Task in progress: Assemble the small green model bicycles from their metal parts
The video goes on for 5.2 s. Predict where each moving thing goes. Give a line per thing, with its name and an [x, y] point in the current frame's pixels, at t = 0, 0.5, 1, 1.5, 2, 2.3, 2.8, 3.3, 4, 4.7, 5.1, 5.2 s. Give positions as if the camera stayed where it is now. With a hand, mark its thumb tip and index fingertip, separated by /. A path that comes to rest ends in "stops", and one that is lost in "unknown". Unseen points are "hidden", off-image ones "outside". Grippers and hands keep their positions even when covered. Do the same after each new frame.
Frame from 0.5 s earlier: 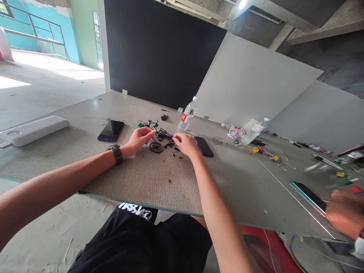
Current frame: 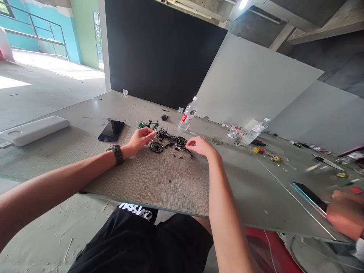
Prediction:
right hand: [187, 147]/[186, 147] [185, 143]/[183, 144] [178, 145]/[175, 146] [181, 146]/[178, 144] [182, 146]/[177, 145] [181, 146]/[178, 145] [181, 145]/[177, 145] [181, 145]/[178, 146] stops

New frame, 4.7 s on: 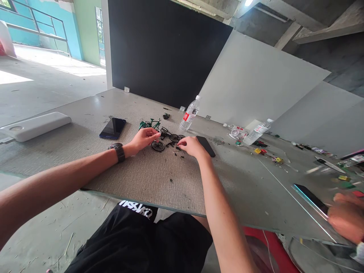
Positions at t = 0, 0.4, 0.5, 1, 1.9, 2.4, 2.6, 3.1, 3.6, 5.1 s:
right hand: [180, 146]/[177, 146] [180, 146]/[177, 147] [180, 146]/[177, 147] [180, 146]/[177, 147] [164, 136]/[160, 136] stops

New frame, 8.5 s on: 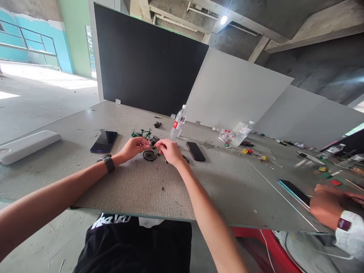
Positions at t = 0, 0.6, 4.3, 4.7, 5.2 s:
small silver metal bicycle part: [152, 146] [151, 146] [163, 144] [155, 144] [158, 143]
left hand: [151, 146]/[149, 146] [149, 146]/[147, 147] [173, 229]/[175, 233] [154, 141]/[155, 144] [156, 149]/[158, 147]
right hand: [156, 145]/[155, 147] [152, 148]/[153, 150] [163, 144]/[163, 144] [157, 145]/[157, 145] [157, 147]/[158, 142]

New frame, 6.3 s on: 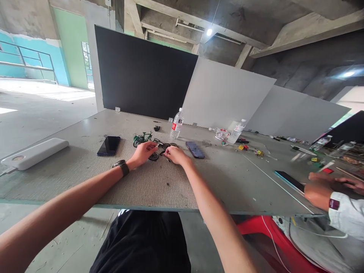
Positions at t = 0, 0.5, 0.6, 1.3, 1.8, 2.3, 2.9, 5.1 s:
right hand: [164, 154]/[165, 156] [163, 146]/[162, 146] [163, 145]/[161, 145] stops

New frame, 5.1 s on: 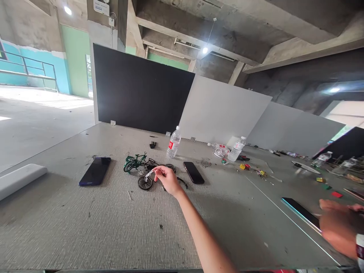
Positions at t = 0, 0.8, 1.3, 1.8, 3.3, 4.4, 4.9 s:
small silver metal bicycle part: [150, 174] [152, 170] [157, 171] [148, 171] [112, 142] [142, 170] [144, 172]
right hand: [154, 169]/[152, 172] [157, 166]/[156, 168] [160, 164]/[157, 170] [149, 170]/[146, 169] [144, 171]/[140, 172] [177, 168]/[175, 166] [168, 172]/[167, 172]

